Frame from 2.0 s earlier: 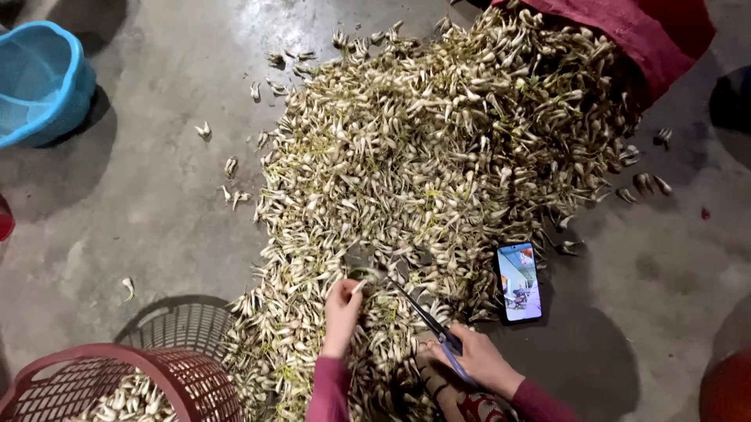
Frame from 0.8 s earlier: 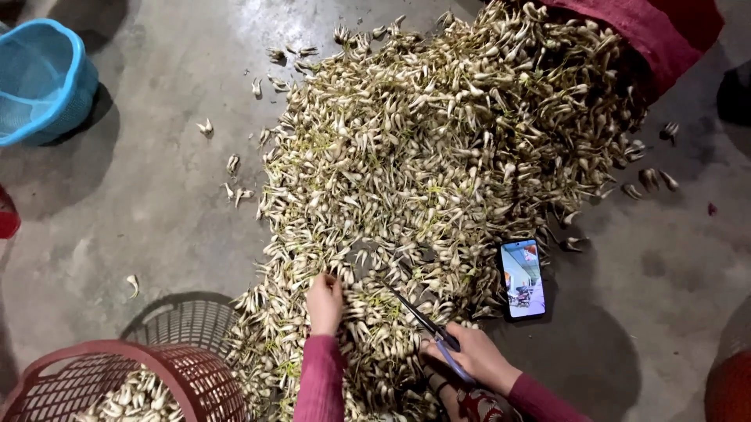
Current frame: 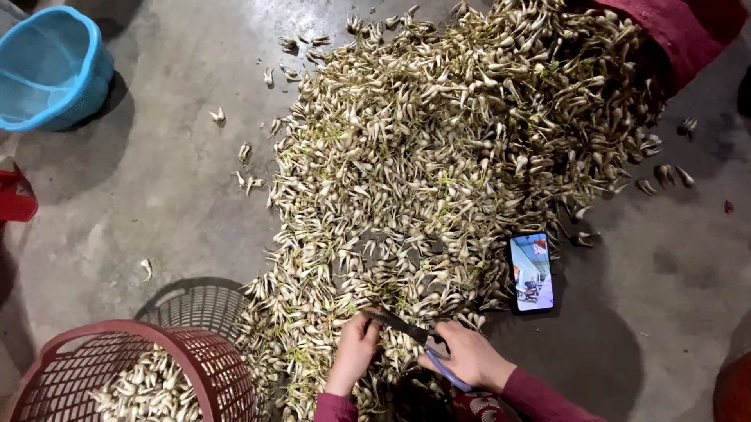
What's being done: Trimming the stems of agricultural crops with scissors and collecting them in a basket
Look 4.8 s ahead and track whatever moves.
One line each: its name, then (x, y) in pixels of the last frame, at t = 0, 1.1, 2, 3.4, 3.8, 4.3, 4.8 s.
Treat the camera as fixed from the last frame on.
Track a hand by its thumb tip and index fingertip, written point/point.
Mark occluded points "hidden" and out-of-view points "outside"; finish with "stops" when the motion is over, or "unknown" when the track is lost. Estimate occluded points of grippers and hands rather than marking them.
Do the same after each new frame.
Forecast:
purple-handled scissors: (420, 336) (416, 338) (438, 327) (425, 328) (421, 340) (412, 348) (426, 334)
handful of small white bulbs: (368, 324) (362, 330) (337, 269) (360, 319) (354, 324) (354, 342) (342, 282)
left hand: (378, 325)/(384, 316) (358, 318)/(360, 306) (341, 263)/(343, 258) (355, 328)/(361, 311) (355, 327)/(354, 321) (365, 338)/(370, 331) (344, 290)/(340, 286)
right hand: (423, 361)/(444, 347) (413, 359)/(435, 354) (432, 343)/(447, 346) (426, 354)/(442, 347) (420, 360)/(425, 336) (413, 370)/(425, 345) (420, 355)/(427, 336)

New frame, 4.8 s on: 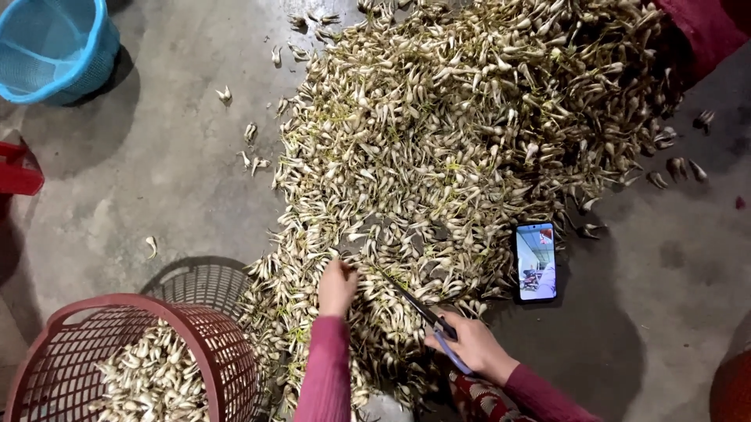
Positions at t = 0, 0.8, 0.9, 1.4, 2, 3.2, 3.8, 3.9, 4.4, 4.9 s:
purple-handled scissors: (434, 321) (417, 333) (416, 332) (426, 324) (424, 331) (438, 316) (437, 316) (437, 320) (428, 311) (434, 309)
handful of small white bulbs: (350, 267) (362, 323) (370, 323) (327, 285) (347, 318) (337, 264) (355, 256) (348, 254) (358, 330) (382, 351)
left hand: (351, 274)/(348, 270) (359, 317)/(359, 308) (365, 318)/(364, 311) (328, 293)/(323, 293) (340, 305)/(350, 302) (331, 270)/(326, 247) (358, 252)/(345, 252) (355, 258)/(344, 251) (355, 320)/(354, 310) (379, 349)/(377, 340)
right hand: (428, 342)/(435, 323) (417, 353)/(430, 337) (416, 352)/(430, 331) (424, 344)/(442, 341) (419, 349)/(428, 337) (434, 340)/(450, 336) (435, 341)/(438, 329) (434, 343)/(441, 338) (440, 342)/(446, 317) (567, 287)/(584, 287)

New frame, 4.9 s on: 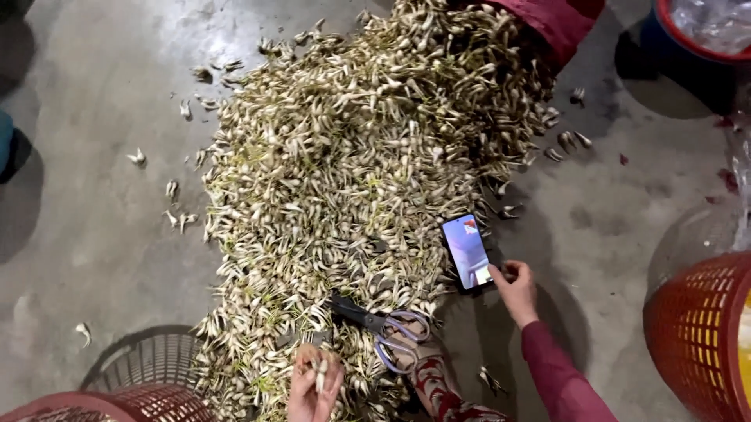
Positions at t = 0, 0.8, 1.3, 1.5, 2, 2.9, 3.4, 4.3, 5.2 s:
handful of small white bulbs: (320, 373) (319, 381) (318, 388) (317, 390) (275, 342) (277, 338) (310, 380) (373, 373) (282, 320)
left hand: (317, 371)/(315, 364) (458, 408)/(471, 397) unknown
right hand: (492, 270)/(507, 266) (476, 268)/(493, 264) (474, 268)/(493, 264) (478, 268)/(495, 264) (485, 268)/(500, 266) (485, 265)/(501, 265) (490, 267)/(502, 267) stops

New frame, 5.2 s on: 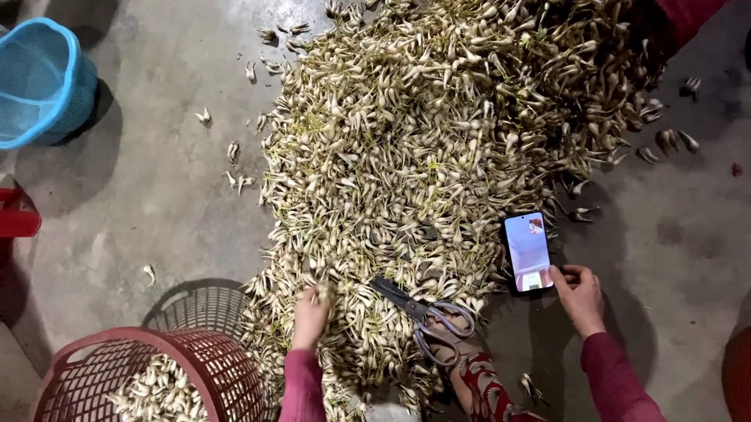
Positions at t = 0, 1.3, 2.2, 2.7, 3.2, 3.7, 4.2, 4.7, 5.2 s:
handful of small white bulbs: (323, 293) (313, 327) (342, 303) (335, 316) (340, 306) (328, 325) (366, 302) (371, 330) (372, 334)
left hand: (334, 295)/(326, 288) (326, 332)/(314, 310) (347, 305)/(346, 299) (341, 323)/(344, 309) (348, 305)/(344, 292) (339, 317)/(332, 304) (367, 308)/(366, 302) (365, 323)/(373, 315) (373, 340)/(381, 323)

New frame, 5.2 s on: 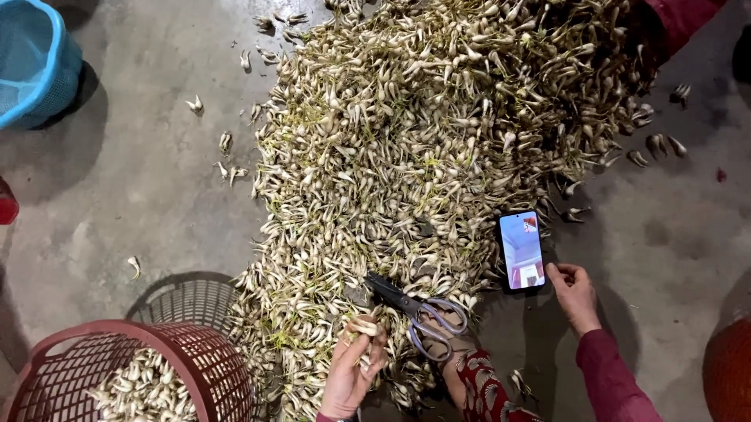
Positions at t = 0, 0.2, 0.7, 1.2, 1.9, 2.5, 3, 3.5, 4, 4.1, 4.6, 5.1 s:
handful of small white bulbs: (365, 332) (365, 333) (365, 333) (398, 361) (341, 381) (375, 404) outside (416, 388) outside outside outside outside
left hand: (366, 337)/(374, 320) (363, 337)/(370, 325) (362, 337)/(367, 325) (406, 361)/(408, 355) (341, 398)/(347, 383) (363, 395)/(378, 406) outside (417, 397)/(417, 386) unknown
right hand: (552, 269)/(559, 270) (551, 269)/(558, 271) (550, 270)/(558, 272) (550, 271)/(557, 273) (544, 269)/(551, 271) (537, 262)/(546, 264) (568, 275)/(577, 275) (559, 270)/(568, 270) (541, 270)/(558, 268) (541, 272)/(559, 267) (536, 276)/(559, 267) (532, 276)/(560, 265)

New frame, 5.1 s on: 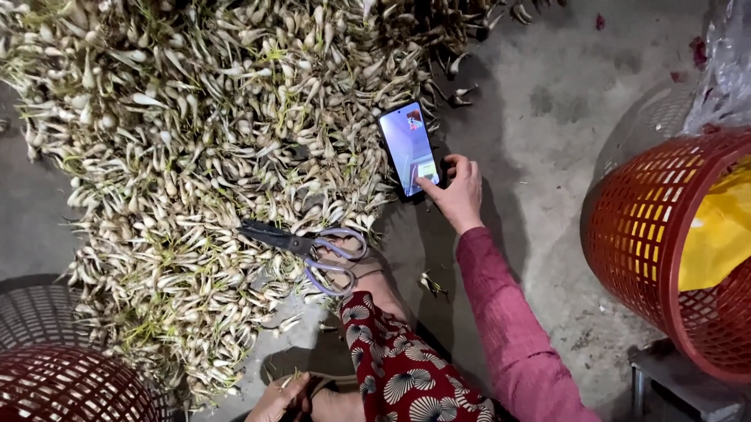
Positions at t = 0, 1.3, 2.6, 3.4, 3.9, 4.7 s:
handful of small white bulbs: (292, 384) (307, 348) (219, 387) (261, 321) (249, 364) (262, 412)
left hand: (305, 376)/(308, 392) (308, 340)/(315, 300) (232, 393)/(225, 396) (260, 331)/(248, 323) (233, 368)/(245, 356) (272, 412)/(267, 397)
right hand: (420, 181)/(448, 161) (431, 176)/(453, 161) (437, 182)/(458, 169) stops

